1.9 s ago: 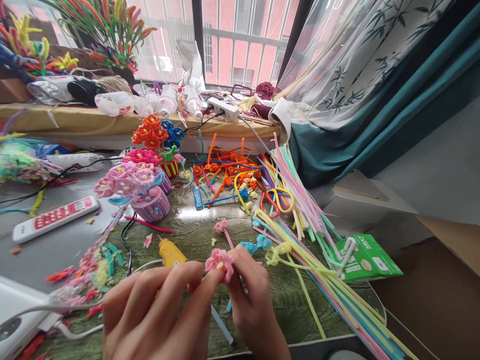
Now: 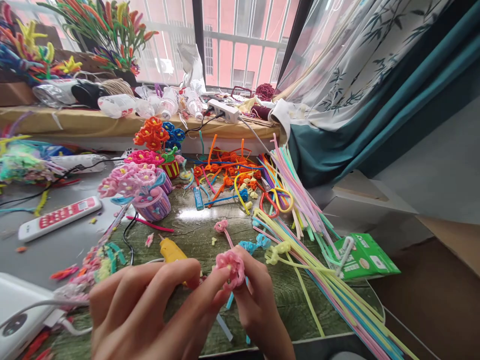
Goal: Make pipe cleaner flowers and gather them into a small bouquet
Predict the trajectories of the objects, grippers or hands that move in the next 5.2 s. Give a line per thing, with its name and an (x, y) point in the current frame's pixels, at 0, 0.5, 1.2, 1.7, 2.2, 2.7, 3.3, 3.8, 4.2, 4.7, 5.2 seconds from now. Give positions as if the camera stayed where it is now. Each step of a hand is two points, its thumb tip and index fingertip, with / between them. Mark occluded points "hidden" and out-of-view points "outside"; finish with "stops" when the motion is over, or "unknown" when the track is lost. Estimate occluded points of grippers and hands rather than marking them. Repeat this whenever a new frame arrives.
pink pipe cleaner flower: (230, 269) (230, 267) (226, 266) (226, 255) (203, 257) (200, 277) (202, 275) (236, 239) (225, 225) stops
light blue pipe cleaner flower: (247, 247) (247, 247) (247, 247) (247, 247) (247, 247) (247, 247) (247, 247) (247, 247) (247, 247) (244, 252) (250, 226)
left hand: (206, 296)/(224, 275) (201, 289)/(217, 271) (200, 287)/(221, 268) (183, 277)/(192, 254) unknown
right hand: (229, 271)/(208, 266) (228, 270)/(210, 272) (223, 269)/(214, 286) (227, 260)/(209, 269) (207, 270)/(203, 258) (194, 291)/(189, 283) (195, 284)/(196, 280) (233, 247)/(232, 256) (228, 228)/(229, 239) (245, 244)/(248, 249) (252, 229)/(250, 226)

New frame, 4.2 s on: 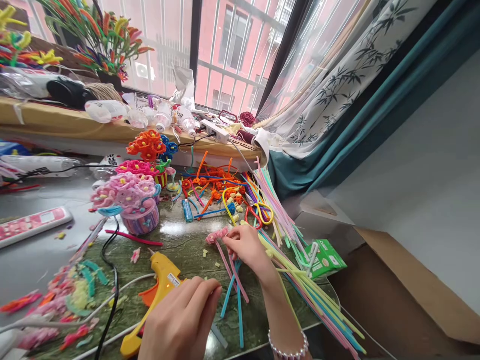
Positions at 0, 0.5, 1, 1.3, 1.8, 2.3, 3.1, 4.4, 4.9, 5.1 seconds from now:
light blue pipe cleaner flower: (239, 280) (237, 261) (246, 236) (248, 215) (262, 199) (255, 176) (258, 186) (255, 195) (248, 203) (247, 204)
light blue pipe cleaner flower: (229, 290) (229, 290) (229, 290) (238, 262) (248, 232) (227, 278) stops
left hand: (215, 293)/(218, 294) (212, 256)/(218, 257) (233, 248)/(233, 248) (237, 236)/(235, 240) (219, 254)/(228, 248) (233, 211)/(231, 211) (238, 227)/(239, 228) (243, 212)/(237, 207) (235, 223)/(229, 206) (232, 223)/(230, 210)
right hand: (223, 239)/(224, 249) (237, 253)/(240, 258) (244, 240)/(241, 236) (244, 223)/(242, 218) (256, 206)/(254, 202) (248, 185)/(245, 182) (241, 198)/(238, 206) (239, 207)/(239, 217) (232, 215)/(233, 220) (231, 219)/(230, 223)

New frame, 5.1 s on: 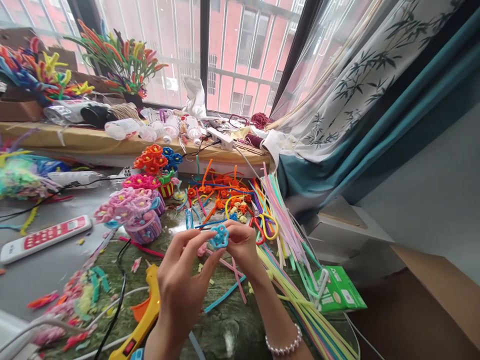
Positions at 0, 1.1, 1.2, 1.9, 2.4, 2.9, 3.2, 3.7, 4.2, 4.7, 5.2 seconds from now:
light blue pipe cleaner flower: (219, 237) (216, 233) (216, 234) (210, 248) (211, 256) (202, 258) (200, 259) (200, 259) (198, 259) (200, 258) (207, 266)
left hand: (216, 247)/(212, 234) (212, 244)/(211, 244) (212, 244)/(210, 245) (209, 260)/(204, 247) (210, 272)/(203, 245) (204, 269)/(194, 250) (200, 270)/(194, 257) (199, 267)/(195, 257) (198, 271)/(190, 253) (203, 272)/(191, 248) (209, 275)/(198, 251)
right hand: (213, 244)/(216, 246) (219, 243)/(219, 241) (218, 244)/(217, 243) (212, 251)/(209, 248) (206, 262)/(206, 254) (205, 261)/(200, 260) (200, 263)/(200, 266) (202, 268)/(202, 267) (200, 264)/(200, 265) (202, 262)/(198, 261) (201, 272)/(203, 267)

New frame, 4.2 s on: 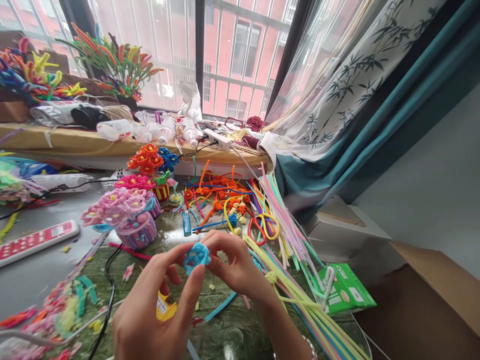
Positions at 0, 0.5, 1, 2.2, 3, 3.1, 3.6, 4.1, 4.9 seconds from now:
light blue pipe cleaner flower: (197, 258) (200, 258) (208, 265) (201, 269) (194, 260) (189, 254) (169, 257) (143, 227) (219, 192)
left hand: (198, 271)/(189, 253) (204, 272)/(190, 246) (210, 275)/(198, 249) (204, 277)/(198, 259) (198, 272)/(190, 249) (193, 273)/(181, 245) (177, 258)/(174, 249) (160, 219)/(160, 222) (195, 223)/(189, 218)
right hand: (201, 263)/(200, 266) (203, 261)/(197, 261) (201, 272)/(203, 267) (204, 275)/(203, 268) (199, 261)/(194, 265) (195, 256)/(191, 259) (176, 251)/(190, 250) (148, 207)/(144, 208) (226, 172)/(224, 183)

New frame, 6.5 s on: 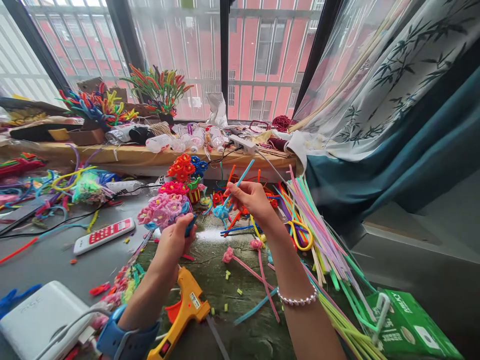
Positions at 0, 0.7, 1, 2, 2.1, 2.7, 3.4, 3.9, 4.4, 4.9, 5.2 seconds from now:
light blue pipe cleaner flower: (222, 210) (217, 206) (219, 205) (226, 199) (229, 197) (240, 191) (239, 190) (241, 186) (251, 197) (229, 247) (240, 265)
blue lighter: hidden (207, 217) (206, 219) hidden hidden hidden (171, 205) (217, 215) (213, 223) (208, 234) (208, 234)
right hand: (226, 184)/(227, 196) (230, 182)/(229, 193) (232, 182)/(232, 193) (242, 175)/(241, 187) (244, 173)/(244, 184) (242, 173)/(249, 180) (242, 175)/(248, 184) (249, 170)/(253, 179) (260, 176)/(262, 187) (265, 257)/(254, 254) (267, 277)/(275, 252)

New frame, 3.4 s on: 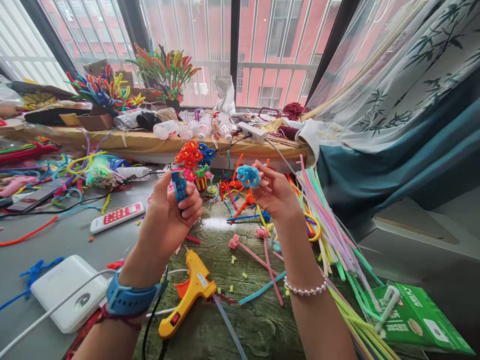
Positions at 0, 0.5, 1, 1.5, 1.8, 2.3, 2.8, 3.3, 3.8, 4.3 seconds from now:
light blue pipe cleaner flower: (248, 177) (251, 172) (261, 184) (238, 232) (249, 249) (254, 276) (254, 278) (256, 279) (262, 281) (274, 217)
blue lighter: (179, 188) (224, 202) (220, 209) (216, 219) stops
left hand: (172, 172)/(185, 197) (229, 206)/(225, 208) (230, 212)/(224, 206) (250, 245)/(252, 238) (245, 263)/(249, 262) (241, 275)/(248, 282) (243, 276)/(247, 281) (243, 278)/(253, 280) (247, 281)/(258, 282) (243, 244)/(244, 243)
right hand: (251, 161)/(258, 170) (259, 157)/(264, 166) (271, 163)/(273, 174) (274, 243)/(262, 240) (274, 262)/(282, 240) (237, 304)/(252, 259) (247, 302)/(259, 267) (253, 303)/(266, 264) (246, 295)/(265, 258) (270, 223)/(265, 225)

